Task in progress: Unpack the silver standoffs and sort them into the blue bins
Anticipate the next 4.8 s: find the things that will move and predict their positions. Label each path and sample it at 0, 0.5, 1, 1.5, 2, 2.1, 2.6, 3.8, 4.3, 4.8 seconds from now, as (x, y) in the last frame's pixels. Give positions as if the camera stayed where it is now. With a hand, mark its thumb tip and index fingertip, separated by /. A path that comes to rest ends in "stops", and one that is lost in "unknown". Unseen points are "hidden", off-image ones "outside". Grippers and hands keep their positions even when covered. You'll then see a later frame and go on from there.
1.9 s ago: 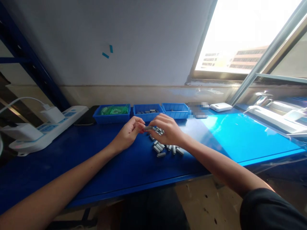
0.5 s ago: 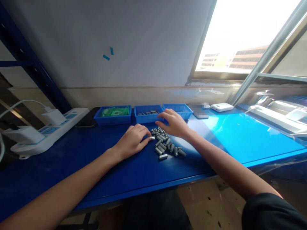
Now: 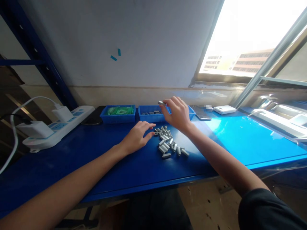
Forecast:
short silver standoff: hidden hidden hidden (154, 138) (151, 127) (153, 128) (176, 111) hidden hidden hidden
short silver standoff: hidden hidden hidden hidden hidden hidden hidden (158, 133) (158, 127) (180, 106)
left hand: (155, 132)/(157, 126) (154, 134)/(156, 131) (152, 136)/(153, 135) (154, 137)/(152, 138) (155, 127)/(153, 129) (155, 127)/(153, 129) (156, 131)/(158, 131) (157, 135)/(157, 133) (159, 127)/(157, 129) (162, 132)/(162, 127)
right hand: (161, 109)/(161, 108) (158, 130)/(156, 128) (156, 133)/(153, 133) (162, 120)/(160, 119) (154, 129)/(151, 129) (155, 128)/(152, 129) (176, 111)/(176, 111) (168, 121)/(167, 118) (159, 130)/(158, 128) (180, 109)/(177, 107)

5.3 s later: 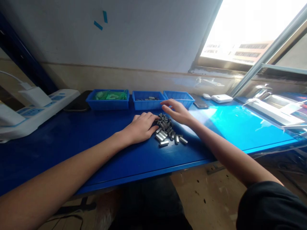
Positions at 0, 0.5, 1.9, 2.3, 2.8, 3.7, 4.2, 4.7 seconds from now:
short silver standoff: hidden (151, 113) (152, 110) (161, 101) hidden hidden hidden hidden
short silver standoff: hidden hidden hidden hidden (153, 117) (191, 76) hidden hidden
left hand: (158, 127)/(159, 121) (154, 116)/(152, 118) (156, 108)/(157, 116) (156, 112)/(159, 116) (154, 117)/(152, 116) (158, 124)/(159, 120) (153, 110)/(153, 116) (156, 125)/(157, 123)
right hand: (163, 106)/(161, 106) (153, 117)/(150, 114) (154, 113)/(154, 110) (165, 102)/(162, 101) (161, 110)/(160, 106) (188, 85)/(186, 82) (154, 114)/(151, 112) (175, 99)/(176, 96)

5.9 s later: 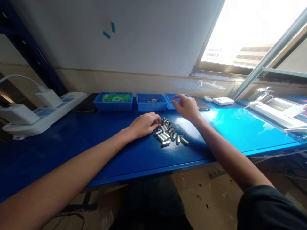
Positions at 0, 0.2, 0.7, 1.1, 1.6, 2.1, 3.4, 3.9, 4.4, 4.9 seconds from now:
short silver standoff: (160, 124) (155, 115) (157, 111) (181, 85) hidden hidden hidden hidden hidden hidden
short silver standoff: hidden hidden hidden hidden (168, 120) (191, 79) hidden hidden hidden hidden
short silver standoff: hidden hidden hidden hidden hidden hidden (161, 112) (206, 71) (157, 112) hidden
left hand: (160, 124)/(161, 124) (158, 115)/(155, 117) (157, 110)/(157, 111) (163, 123)/(166, 119) (159, 125)/(160, 123) (157, 122)/(161, 117) (155, 120)/(155, 116) (156, 121)/(161, 119) (160, 111)/(159, 115) (160, 124)/(163, 124)
right hand: (173, 102)/(173, 98) (157, 114)/(156, 109) (159, 113)/(157, 112) (180, 94)/(179, 92) (169, 120)/(167, 121) (188, 86)/(185, 86) (163, 113)/(163, 110) (200, 78)/(193, 72) (157, 116)/(154, 112) (185, 93)/(187, 87)

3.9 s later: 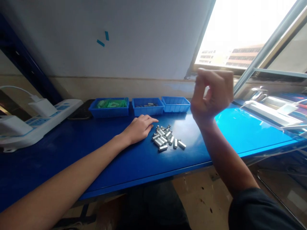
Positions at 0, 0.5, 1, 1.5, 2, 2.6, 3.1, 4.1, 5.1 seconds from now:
short silver standoff: (197, 75) (152, 116) hidden hidden hidden hidden hidden hidden hidden
short silver standoff: hidden hidden hidden (157, 127) (170, 95) hidden hidden hidden hidden
left hand: (152, 125)/(157, 122) (155, 115)/(155, 118) (156, 128)/(159, 128) (153, 128)/(153, 128) (153, 129)/(153, 129) (154, 129)/(156, 127) stops
right hand: (191, 81)/(185, 75) (152, 120)/(149, 116) (180, 95)/(182, 89) (157, 127)/(158, 126) (174, 96)/(170, 98) (164, 120)/(162, 122) (169, 117)/(167, 114) (167, 123)/(167, 125) (173, 101)/(174, 97)

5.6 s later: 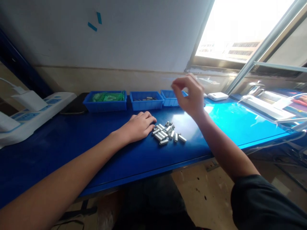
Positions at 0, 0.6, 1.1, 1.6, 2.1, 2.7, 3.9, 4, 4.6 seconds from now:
short silver standoff: hidden hidden hidden hidden hidden hidden (169, 125) (169, 125) (216, 63)
right hand: (172, 89)/(168, 90) (162, 119)/(161, 122) (166, 118)/(162, 113) (178, 86)/(176, 82) (172, 127)/(168, 126) (164, 124)/(160, 121) (178, 102)/(176, 94) (171, 123)/(166, 116) (204, 70)/(196, 67)

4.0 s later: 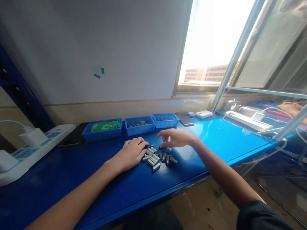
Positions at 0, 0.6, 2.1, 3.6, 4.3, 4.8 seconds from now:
short silver standoff: (160, 148) (185, 101) hidden hidden hidden hidden
long silver standoff: hidden hidden hidden (155, 148) (148, 142) hidden
left hand: (146, 151)/(150, 148) (146, 152)/(150, 148) (144, 149)/(145, 146) (138, 146)/(142, 143) (138, 147)/(142, 143) (149, 155)/(152, 155)
right hand: (162, 147)/(157, 140) (179, 105)/(173, 102) (167, 117)/(165, 118) (159, 135)/(156, 131) (151, 143)/(147, 142) (149, 126)/(149, 124)

